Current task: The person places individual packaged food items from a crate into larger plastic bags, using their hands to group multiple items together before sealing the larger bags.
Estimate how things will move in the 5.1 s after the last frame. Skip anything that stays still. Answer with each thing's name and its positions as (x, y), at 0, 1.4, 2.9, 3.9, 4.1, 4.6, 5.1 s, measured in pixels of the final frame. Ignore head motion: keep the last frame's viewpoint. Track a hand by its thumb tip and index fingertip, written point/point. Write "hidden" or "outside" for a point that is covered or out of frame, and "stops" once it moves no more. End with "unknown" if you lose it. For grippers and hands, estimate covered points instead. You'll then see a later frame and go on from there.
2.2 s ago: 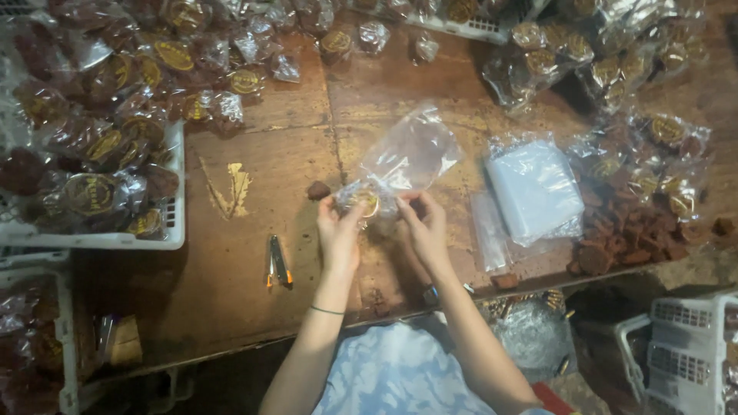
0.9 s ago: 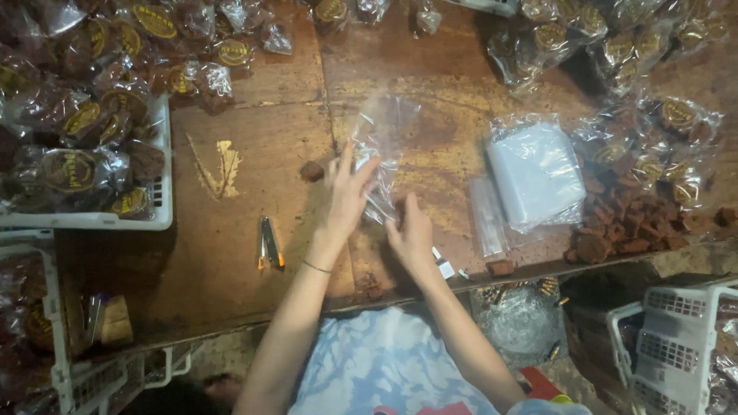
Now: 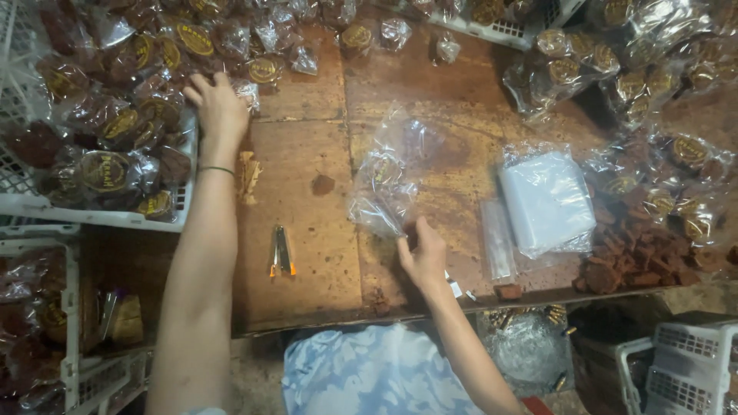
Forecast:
clear plastic bag: (390, 175) (386, 181) (386, 170) (399, 171) (402, 165) (394, 166) (389, 173)
wrapped brown food with gold label: (264, 71) (249, 113) (335, 227) (401, 201) (399, 189) (403, 183) (408, 177)
wrapped brown food with gold label: (244, 98) (284, 111) (293, 111) stops
left hand: (249, 97)/(224, 79) (276, 131)/(270, 109) (350, 244)/(332, 205) (406, 210)/(370, 154) (410, 200)/(380, 159) (399, 190)/(375, 154) (404, 186)/(365, 165)
right hand: (405, 238)/(408, 234) (401, 244)/(404, 236) (388, 214)/(390, 214) (424, 162)/(409, 163) (415, 167)/(407, 167) (406, 196)/(414, 155) (410, 235)/(414, 237)

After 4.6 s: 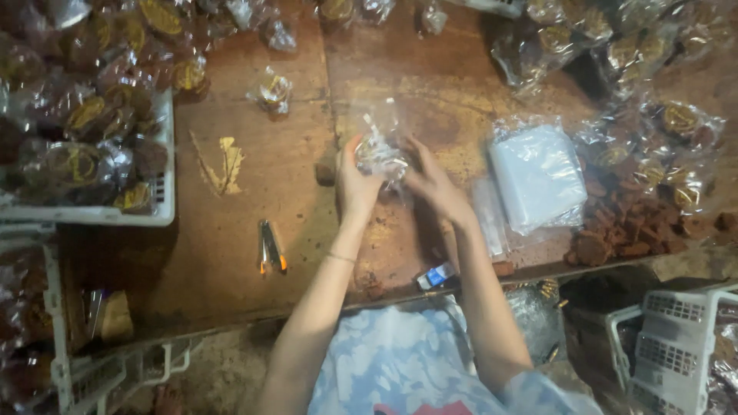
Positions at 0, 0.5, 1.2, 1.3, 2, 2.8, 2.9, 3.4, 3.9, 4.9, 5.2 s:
clear plastic bag: (383, 148) (378, 156) (391, 165) (390, 167) (386, 169) (396, 165) (396, 168) (392, 180) (394, 178) (382, 178) (385, 173)
wrapped brown food with gold label: (375, 150) (371, 154) (384, 134) stops
wrapped brown food with gold label: (391, 165) (396, 159) (416, 146) stops
wrapped brown food with gold label: (272, 91) (272, 91) (272, 91) (272, 91) (272, 91) (272, 91) (272, 91) (279, 104) (287, 119) (389, 176) (385, 169)
left hand: (389, 172)/(363, 137) (394, 168)/(353, 147) (402, 218)/(397, 214) (405, 224)/(404, 219) (401, 238)/(397, 217) (403, 239)/(413, 226) (389, 242)/(400, 232) (287, 57)/(310, 31) (306, 121)/(268, 100) (393, 188)/(385, 161) (386, 175)/(361, 163)
right hand: (395, 178)/(402, 135) (402, 218)/(406, 220) (408, 223)/(412, 230) (407, 226)/(413, 231) (404, 236)/(412, 237) (416, 235)/(422, 240) (414, 238)/(421, 242) (401, 240)/(405, 236) (399, 236)/(397, 220) (364, 246)/(361, 251) (366, 223)/(378, 232)

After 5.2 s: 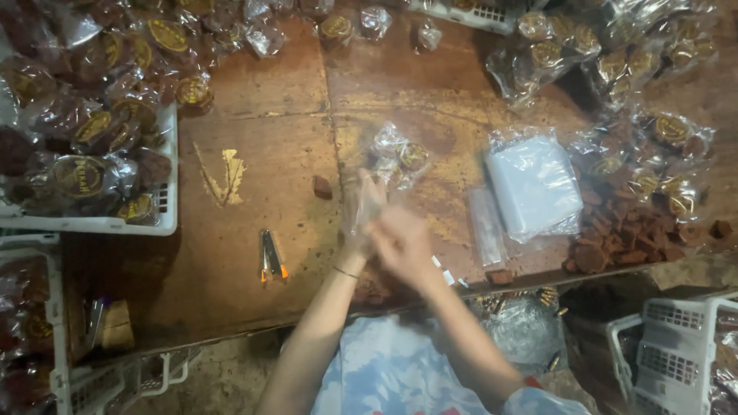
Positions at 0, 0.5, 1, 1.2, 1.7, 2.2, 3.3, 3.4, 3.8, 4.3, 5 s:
clear plastic bag: (386, 179) (386, 178) (384, 178) (384, 180) (384, 189) (388, 186) (394, 182) (395, 182) (397, 183) (406, 188) (393, 193)
wrapped brown food with gold label: (386, 175) hidden hidden hidden (403, 180) stops
wrapped brown food with gold label: hidden hidden hidden hidden (291, 186) (298, 193) (385, 216) (388, 214) (399, 215) (402, 210) hidden
left hand: (387, 181)/(362, 170) (396, 231)/(398, 191) (170, 44)/(118, 18) (227, 77)/(196, 71) (244, 145)/(221, 134) (313, 207)/(290, 182) (404, 225)/(389, 207) (391, 243)/(389, 215) (402, 220)/(404, 215) (411, 205)/(395, 213) (389, 216)/(383, 207)
right hand: (367, 228)/(380, 237) (372, 160)/(378, 129) (372, 159)/(375, 127) (372, 159)/(375, 128) (400, 163)/(395, 139) (379, 244)/(385, 230) (378, 250)/(375, 247) (387, 248)/(383, 242) (387, 251)/(387, 250) (388, 257)/(394, 268) (381, 188)/(393, 150)

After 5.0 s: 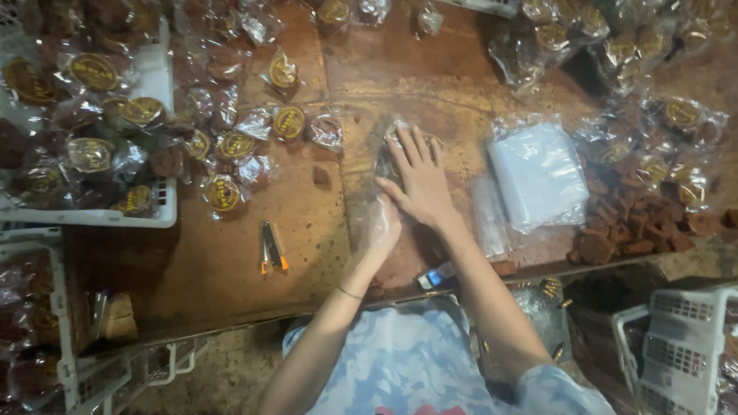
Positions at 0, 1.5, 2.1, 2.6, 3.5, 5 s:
clear plastic bag: (390, 184) (401, 185) (397, 185) (406, 173) (392, 168) (378, 173)
wrapped brown food with gold label: (288, 122) (285, 129) (328, 154) (362, 259) (372, 212) hidden
wrapped brown food with gold label: (325, 130) (302, 135) (268, 137) stops
left hand: (387, 208)/(381, 199) (310, 152)/(288, 128) (347, 175)/(315, 156) (368, 278)/(363, 242) (362, 219)/(358, 231) (343, 222)/(338, 228)
right hand: (377, 180)/(389, 141) (391, 224)/(392, 190) (399, 245)/(396, 230) (382, 220)/(381, 217) (375, 202)/(358, 182) (371, 197)/(364, 187)

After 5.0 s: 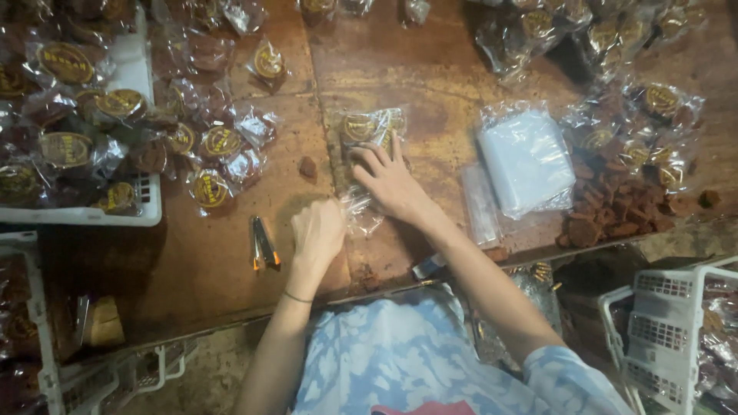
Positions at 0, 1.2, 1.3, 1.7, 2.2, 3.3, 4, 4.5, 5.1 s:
clear plastic bag: (371, 161) (375, 164) (373, 166) (360, 176) (394, 200) (379, 208) (368, 231) (338, 210) (331, 218)
orange-tipped metal stapler: (263, 242) (263, 242) (263, 242) (263, 242) (263, 242) (263, 242) (263, 242) (265, 237) (300, 218)
left hand: (337, 212)/(332, 218) (336, 220)/(333, 232) (338, 219)/(330, 228) (339, 219)/(315, 230) (382, 213)/(374, 207) (377, 206)/(372, 206) (360, 223)/(355, 229) (273, 228)/(261, 242) (304, 193)/(303, 196)
right hand: (365, 186)/(357, 175) (404, 232)/(391, 178) (430, 224)/(424, 177) (399, 180)/(380, 175) (397, 184)/(411, 176) (388, 199)/(388, 207) (374, 237)/(374, 226) (360, 213)/(361, 212) (342, 233)/(348, 227)

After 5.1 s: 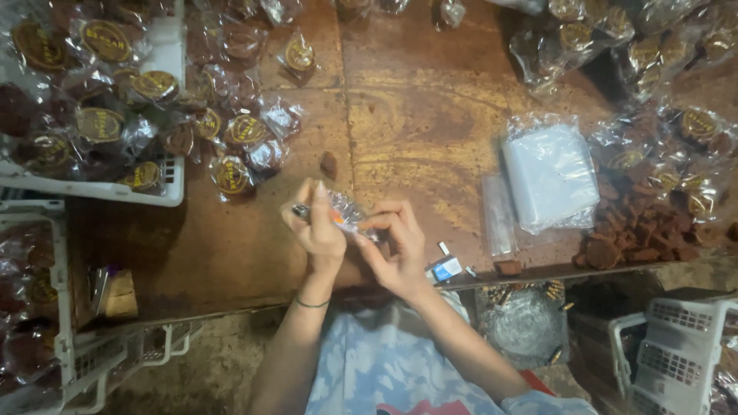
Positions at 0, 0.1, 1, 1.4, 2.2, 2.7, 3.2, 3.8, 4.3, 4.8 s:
clear plastic bag: (498, 214) (498, 214) (498, 214) (509, 209) (418, 181) (406, 177) (454, 149) (466, 151) (433, 155) (437, 171)
orange-tipped metal stapler: (319, 212) (321, 199) (282, 211) (258, 212) (265, 217) stops
wrapped brown food with gold label: (246, 130) (246, 130) (246, 130) (246, 130) (246, 130) (246, 130) (246, 130) (242, 124) (342, 178) (393, 185)
left hand: (323, 186)/(322, 190) (327, 181)/(332, 195) (267, 185)/(287, 210) (269, 201)/(256, 221) (378, 187)/(376, 182) (359, 178)/(347, 167) (281, 153)/(266, 151) (264, 138)/(246, 128) (358, 196)/(339, 151) (399, 194)/(393, 174)

